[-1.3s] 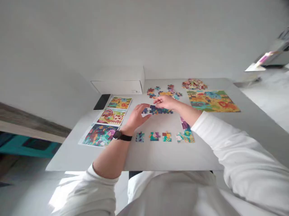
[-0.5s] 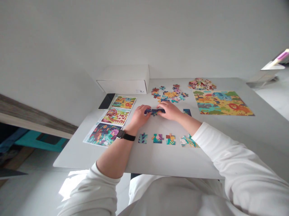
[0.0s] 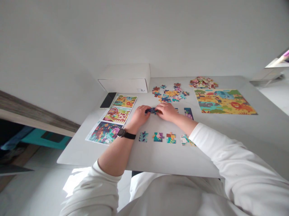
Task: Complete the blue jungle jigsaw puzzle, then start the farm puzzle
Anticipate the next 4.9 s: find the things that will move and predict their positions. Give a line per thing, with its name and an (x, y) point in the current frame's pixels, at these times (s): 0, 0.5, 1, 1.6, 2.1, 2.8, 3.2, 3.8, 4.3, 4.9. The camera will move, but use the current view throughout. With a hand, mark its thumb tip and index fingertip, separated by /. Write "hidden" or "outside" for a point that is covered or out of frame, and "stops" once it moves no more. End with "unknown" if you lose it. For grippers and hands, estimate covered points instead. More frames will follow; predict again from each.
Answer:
strip of joined blue puzzle pieces: (156, 110) (156, 111) (157, 110) (156, 111) (155, 110) (166, 110) stops
left hand: (148, 113)/(151, 110) (148, 113)/(153, 112) (148, 113)/(152, 112) (148, 113)/(153, 112) (150, 113)/(153, 112) (151, 114)/(153, 113) (151, 115)/(153, 113) (150, 112)/(152, 110) (146, 109)/(148, 105) (146, 109)/(148, 104)
right hand: (157, 113)/(155, 111) (157, 113)/(154, 111) (159, 112)/(157, 109) (161, 111)/(156, 112) (162, 112)/(156, 114) (183, 91)/(181, 89) (179, 110)/(175, 106) (177, 112)/(173, 109) (200, 93)/(198, 91) (199, 101)/(197, 98)

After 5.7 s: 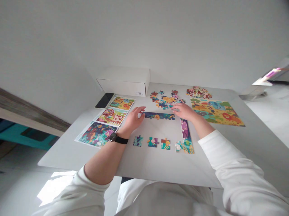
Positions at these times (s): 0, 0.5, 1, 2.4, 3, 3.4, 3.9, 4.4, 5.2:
dark purple edge puzzle piece: hidden hidden hidden hidden (177, 100) (181, 105) (179, 122) (172, 127) (171, 127)
left hand: (143, 114)/(146, 108) (143, 115)/(146, 109) (143, 114)/(145, 109) (144, 114)/(146, 109) (144, 114)/(147, 109) (145, 115)/(148, 110) (168, 123)/(166, 123) (170, 127)/(165, 128) (168, 127)/(166, 126)
right hand: (173, 111)/(170, 110) (175, 108)/(171, 107) (178, 109)/(174, 109) (176, 102)/(173, 99) (175, 105)/(172, 98) (180, 109)/(178, 100) (176, 128)/(175, 117) (175, 132)/(170, 121) (176, 131)/(173, 124)

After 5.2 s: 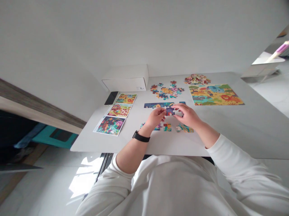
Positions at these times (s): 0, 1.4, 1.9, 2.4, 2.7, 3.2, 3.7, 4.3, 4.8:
dark purple edge puzzle piece: (170, 112) (143, 101) (146, 111) stops
left hand: (167, 112)/(166, 112) (141, 105)/(141, 100) (145, 113)/(146, 111) (145, 112)/(147, 110) (145, 112)/(148, 110) (145, 112)/(147, 108) (142, 109)/(144, 106) (145, 124)/(146, 121) (147, 123)/(147, 124)
right hand: (174, 115)/(171, 108) (175, 114)/(172, 105) (175, 114)/(172, 106) (174, 115)/(170, 108) (174, 115)/(170, 109) (174, 115)/(170, 109) (175, 115)/(171, 111) (175, 115)/(172, 114) (175, 115)/(172, 115)

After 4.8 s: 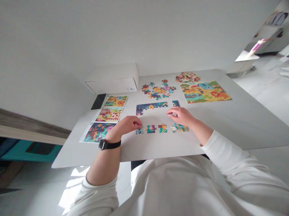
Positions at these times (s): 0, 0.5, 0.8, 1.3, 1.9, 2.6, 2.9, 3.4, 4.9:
left hand: (141, 127)/(141, 127) (140, 122)/(140, 123) (140, 121)/(139, 122) (139, 117)/(139, 117) (179, 117)/(184, 111) (203, 127)/(230, 127) (153, 98)/(155, 95) (138, 98)/(140, 94) (141, 96)/(142, 93)
right hand: (169, 115)/(166, 115) (169, 116)/(166, 116) (169, 116)/(166, 116) (188, 88)/(188, 89) (178, 80)/(179, 80) (170, 83)/(168, 79) (166, 83)/(164, 82) (159, 94)/(157, 91) (164, 105)/(164, 103)

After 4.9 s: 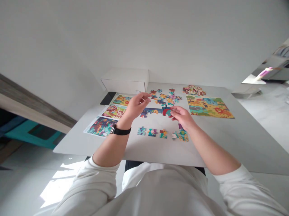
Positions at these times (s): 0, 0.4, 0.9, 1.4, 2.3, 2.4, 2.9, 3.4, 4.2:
red and teal edge puzzle piece: (167, 112) (162, 119) (160, 118) (145, 114) (143, 126) stops
left hand: (150, 100)/(151, 98) (160, 115)/(158, 116) (158, 115)/(155, 116) (145, 111)/(143, 112) (141, 122)/(140, 123) (141, 123)/(140, 123) (143, 126)/(142, 123) (141, 132)/(139, 127) (143, 130)/(141, 123)
right hand: (169, 112)/(169, 110) (163, 119)/(164, 117) (162, 123)/(162, 117) (164, 122)/(163, 117) (164, 122)/(163, 119) (164, 122)/(163, 119) (163, 122)/(163, 119) stops

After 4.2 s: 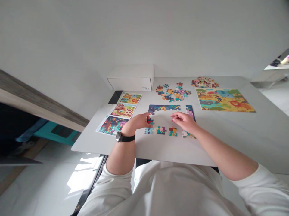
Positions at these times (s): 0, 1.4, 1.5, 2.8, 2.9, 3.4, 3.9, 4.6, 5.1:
navy puzzle piece with red-orange pattern: hidden hidden hidden (184, 104) (182, 106) (179, 107) (173, 112) (151, 110) (150, 116)
left hand: (151, 127)/(149, 120) (153, 111)/(153, 108) (152, 111)/(153, 107) (155, 108)/(156, 105) (153, 107)/(154, 104) (153, 106)/(152, 102) (168, 118)/(169, 109) (150, 111)/(151, 108) (147, 118)/(150, 116)
right hand: (172, 120)/(170, 118) (182, 98)/(182, 96) (181, 96)/(179, 94) (183, 107)/(185, 106) (183, 109)/(184, 108) (180, 111)/(181, 108) (176, 115)/(176, 112) (175, 117)/(175, 114) (175, 118)/(174, 116)

